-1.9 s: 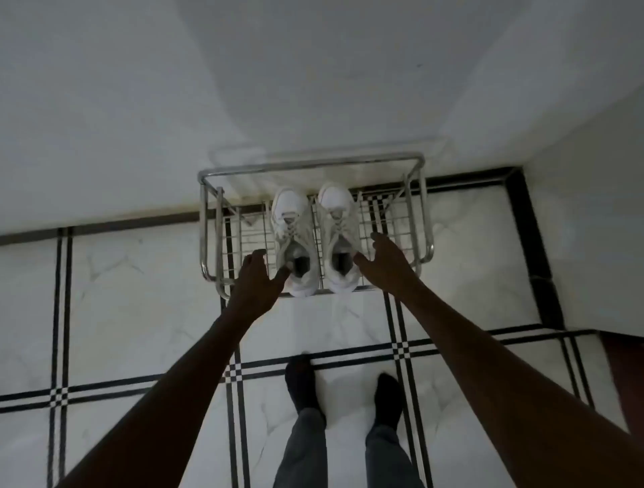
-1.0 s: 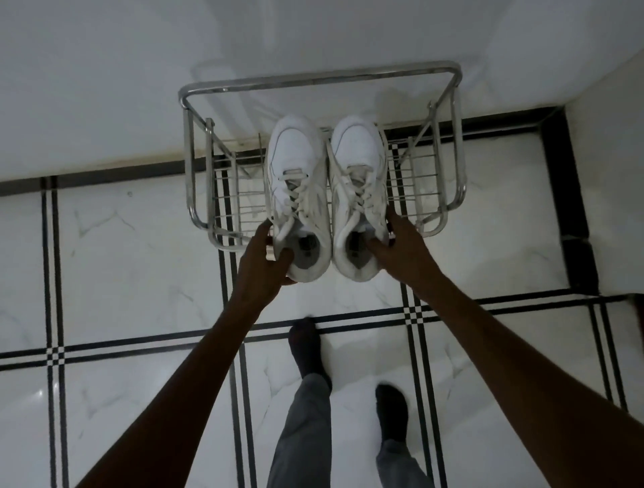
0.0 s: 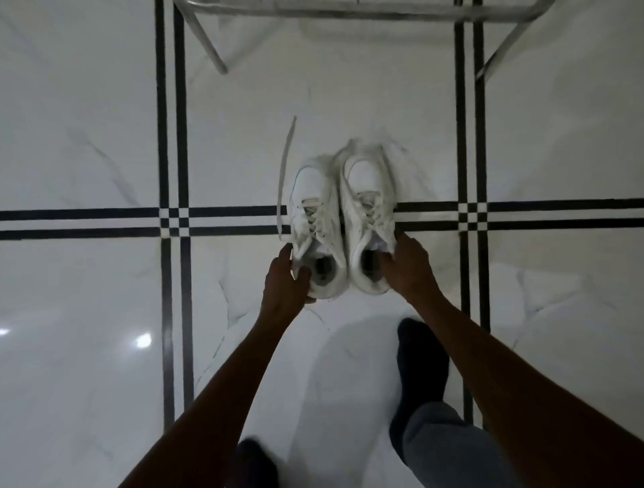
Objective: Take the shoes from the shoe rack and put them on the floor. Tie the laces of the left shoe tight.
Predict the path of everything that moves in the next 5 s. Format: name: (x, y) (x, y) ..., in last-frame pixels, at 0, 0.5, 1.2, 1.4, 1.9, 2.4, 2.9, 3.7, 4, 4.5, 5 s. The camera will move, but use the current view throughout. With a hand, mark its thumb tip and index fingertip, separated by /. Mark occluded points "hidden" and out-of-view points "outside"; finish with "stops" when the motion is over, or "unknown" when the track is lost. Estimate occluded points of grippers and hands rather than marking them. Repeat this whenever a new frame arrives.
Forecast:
white sneaker (left foot): (318, 229) (316, 234) (308, 228) (307, 233) (303, 240) (298, 252) (302, 246) (302, 244) (305, 237) stops
left hand: (304, 266)/(292, 243) (308, 248)/(303, 236) (289, 219)/(285, 224) (288, 222)/(283, 221) (284, 222)/(277, 235) (276, 179)/(295, 193) (284, 186)/(299, 196) (227, 204)/(223, 207) (217, 242)/(202, 237) (288, 230)/(289, 229) (253, 247)/(263, 232)
right hand: (381, 254)/(386, 242) (327, 242)/(333, 229) (328, 209)/(331, 204) (332, 215)/(335, 211) (310, 209)/(314, 210) (271, 219)/(274, 227) (310, 213)/(307, 207) (309, 205)/(316, 202) (347, 202)/(369, 205) (318, 228)/(314, 227) (334, 222)/(333, 221)

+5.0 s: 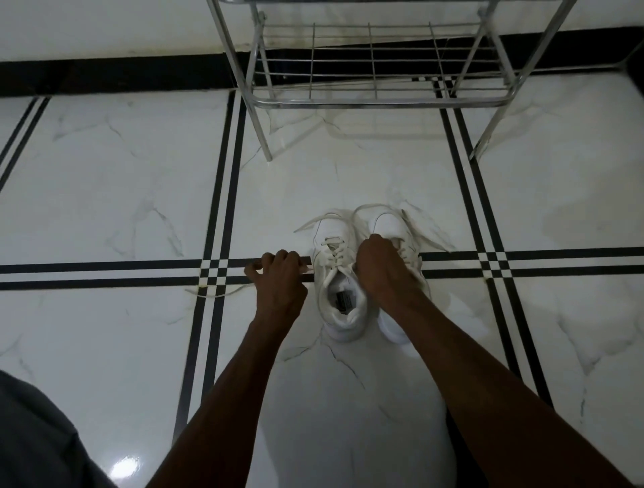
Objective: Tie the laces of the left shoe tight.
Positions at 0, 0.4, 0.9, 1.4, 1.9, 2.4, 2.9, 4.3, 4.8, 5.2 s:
left hand: (287, 285)/(297, 271) (306, 268)/(317, 264) (300, 281)/(303, 274) (305, 265)/(304, 270) (307, 224)/(317, 235) (319, 236)/(330, 219) (329, 240)/(310, 190) (297, 256)/(299, 260) (291, 258)/(294, 258) (287, 270)/(289, 261)
right hand: (365, 257)/(363, 259) (359, 261)/(351, 264) (355, 265)/(354, 267) (359, 261)/(361, 268) (356, 209)/(344, 215) (345, 232)/(349, 226) (328, 227)/(332, 234) (385, 242)/(385, 242) (368, 238)/(371, 244) (372, 243)/(376, 244)

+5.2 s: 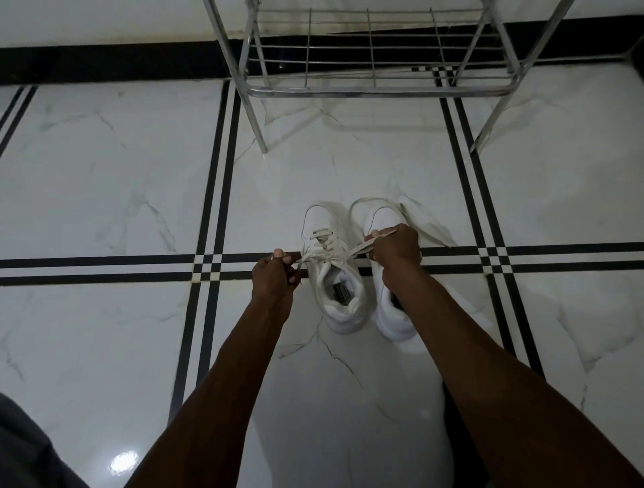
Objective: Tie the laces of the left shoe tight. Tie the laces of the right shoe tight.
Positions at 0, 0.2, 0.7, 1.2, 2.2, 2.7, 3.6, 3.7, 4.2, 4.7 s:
white sneaker (left foot): (333, 268) (332, 267) (331, 267) (308, 266) stops
white sneaker (right foot): (394, 272) (394, 272) (394, 272) (394, 272) (386, 262) (378, 261) (377, 265) stops
left hand: (282, 266)/(284, 256) (279, 258)/(286, 256) (312, 240)/(309, 244) (277, 236)/(300, 256) (384, 274)/(374, 249) (376, 247)/(372, 247) (360, 245)/(359, 247) (359, 244)/(355, 247) (358, 236)/(353, 246) (361, 238)/(357, 245)
right hand: (370, 238)/(374, 239) (371, 236)/(367, 241) (346, 248)/(342, 230) (321, 275)/(321, 255) (401, 281)/(402, 257) (378, 243)/(386, 240) (402, 232)/(400, 240) (404, 221)/(395, 242) (447, 209)/(445, 207) (373, 240)/(378, 242)

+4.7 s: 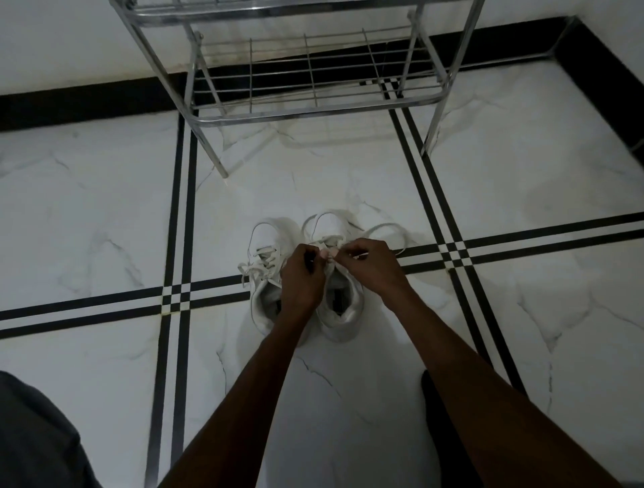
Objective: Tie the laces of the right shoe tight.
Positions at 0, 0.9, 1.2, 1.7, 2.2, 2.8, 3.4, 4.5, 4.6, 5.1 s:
left hand: (321, 250)/(319, 257) (316, 209)/(333, 228) (325, 224)/(330, 233) (315, 231)/(317, 212) (260, 246)/(255, 246) (319, 262)/(325, 258) (309, 272)/(321, 260) (280, 289)/(290, 285) (280, 292)/(289, 289) (304, 259)/(302, 272)
right hand: (332, 251)/(338, 252) (317, 229)/(320, 242) (338, 245)/(338, 236) (337, 226)/(342, 220) (384, 235)/(378, 244) (357, 262)/(351, 255) (353, 257)/(347, 256) (370, 268)/(363, 267) (369, 270)/(362, 268) (369, 246)/(371, 260)

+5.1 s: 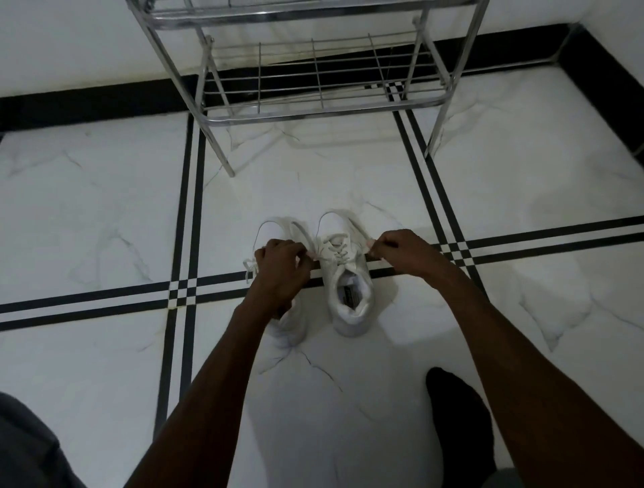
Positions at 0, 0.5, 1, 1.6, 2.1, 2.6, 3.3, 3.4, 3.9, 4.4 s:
left hand: (309, 256)/(306, 269) (321, 232)/(331, 246) (326, 244)/(336, 224) (328, 245)/(335, 244) (335, 248)/(326, 239) (335, 242)/(327, 233) (310, 250)/(317, 251) (301, 258)/(307, 255) (293, 275)/(297, 261) (297, 264)/(306, 252)
right hand: (373, 244)/(374, 258) (355, 233)/(342, 228) (354, 238)/(364, 232) (339, 241)/(336, 243) (347, 239)/(344, 234) (345, 246)/(352, 242) (381, 247)/(385, 253) (382, 252)/(386, 256) (387, 260)/(390, 254) (387, 244)/(392, 237)

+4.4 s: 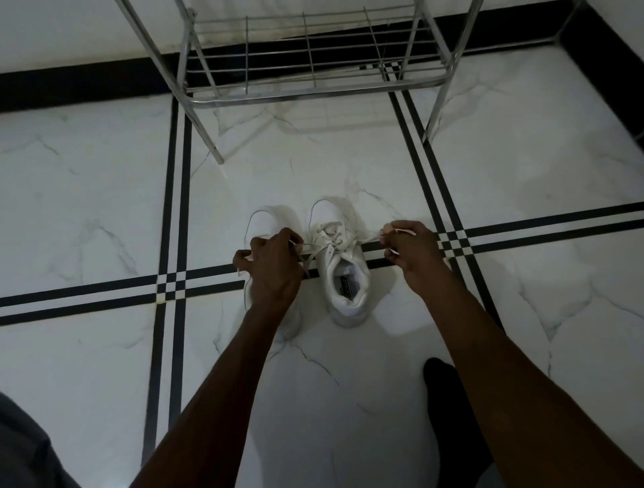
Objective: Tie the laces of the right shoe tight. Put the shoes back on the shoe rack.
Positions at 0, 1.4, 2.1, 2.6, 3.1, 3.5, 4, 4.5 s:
white sneaker (left foot): (267, 271) (267, 271) (272, 271) (277, 249) (261, 136) outside outside outside
white sneaker (right foot): (340, 263) (340, 260) (320, 260) (325, 243) (350, 139) outside outside outside
left hand: (290, 256)/(299, 243) (300, 253)/(300, 245) (275, 296)/(249, 259) (274, 274)/(252, 240) (260, 193)/(224, 142) outside outside outside
right hand: (384, 234)/(390, 226) (368, 254)/(369, 256) (331, 265)/(335, 244) (339, 254)/(343, 234) (379, 150)/(379, 136) outside outside outside

